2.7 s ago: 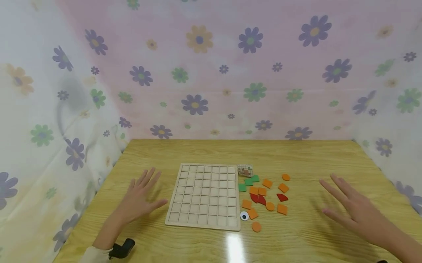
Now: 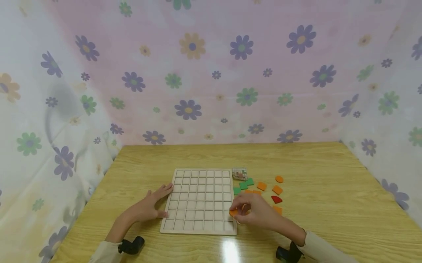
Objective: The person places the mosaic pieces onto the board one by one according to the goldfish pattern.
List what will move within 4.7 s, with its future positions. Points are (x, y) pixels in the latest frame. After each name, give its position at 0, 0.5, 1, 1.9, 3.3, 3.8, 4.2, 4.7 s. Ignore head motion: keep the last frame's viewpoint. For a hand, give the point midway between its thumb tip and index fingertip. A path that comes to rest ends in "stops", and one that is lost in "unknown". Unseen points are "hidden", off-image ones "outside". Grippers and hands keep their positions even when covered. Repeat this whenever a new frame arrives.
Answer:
orange round piece: (233, 213) (214, 200) (198, 191) (178, 187) stops
right hand: (235, 216) (216, 203) (200, 194) (180, 187) (202, 189) (227, 186) (246, 183) (269, 178)

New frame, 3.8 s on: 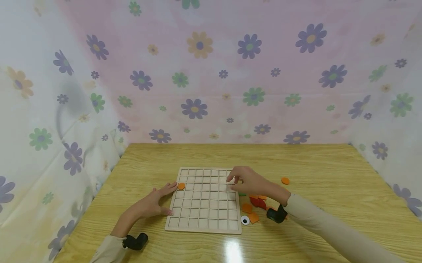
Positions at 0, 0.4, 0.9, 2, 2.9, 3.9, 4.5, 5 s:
orange round piece: (285, 180) (285, 180) hidden (284, 181) (271, 182) (236, 191) (219, 194) (205, 197)
right hand: (232, 186) (251, 183) (275, 179) (286, 183) (274, 183) (239, 193) (221, 196) (208, 200)

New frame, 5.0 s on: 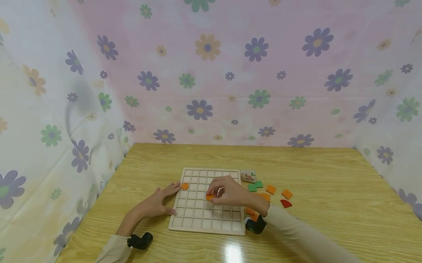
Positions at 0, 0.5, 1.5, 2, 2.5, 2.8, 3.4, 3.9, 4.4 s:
orange round piece: (210, 197) (200, 200) (182, 203) stops
right hand: (212, 200) (201, 203) (183, 206) (183, 204) (202, 197) (212, 196) (235, 197) (255, 199) (272, 206)

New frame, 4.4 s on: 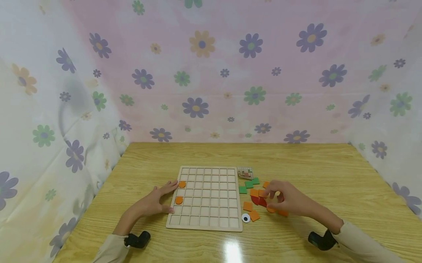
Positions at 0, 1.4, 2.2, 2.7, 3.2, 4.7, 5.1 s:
orange round piece: (270, 210) (269, 208) (245, 206) (230, 209) (214, 210) (188, 210) (186, 210)
right hand: (269, 203) (271, 210) (247, 208) (232, 211) (215, 213) (188, 213) (187, 213)

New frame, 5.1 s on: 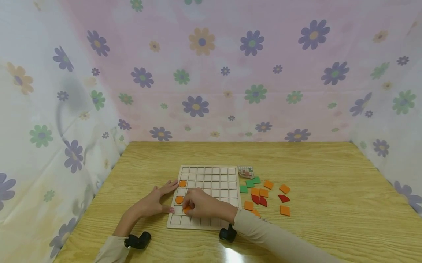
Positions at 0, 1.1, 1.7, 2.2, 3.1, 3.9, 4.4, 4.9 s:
right hand: (188, 213) (203, 210) (222, 209) (244, 208) (277, 199) (285, 201) stops

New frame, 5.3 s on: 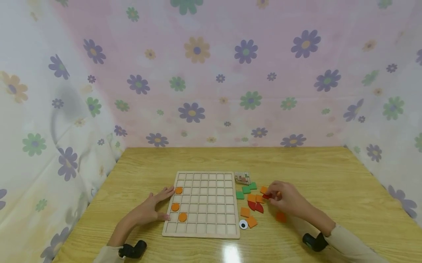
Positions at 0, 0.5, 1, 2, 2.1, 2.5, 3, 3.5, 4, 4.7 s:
red quarter-circle piece: (267, 197) (251, 190) (235, 187) (203, 191) (200, 191) (194, 192) stops
right hand: (272, 200) (256, 194) (239, 191) (207, 193) (204, 194) (198, 195) (198, 193) (200, 193) (209, 191) (230, 195)

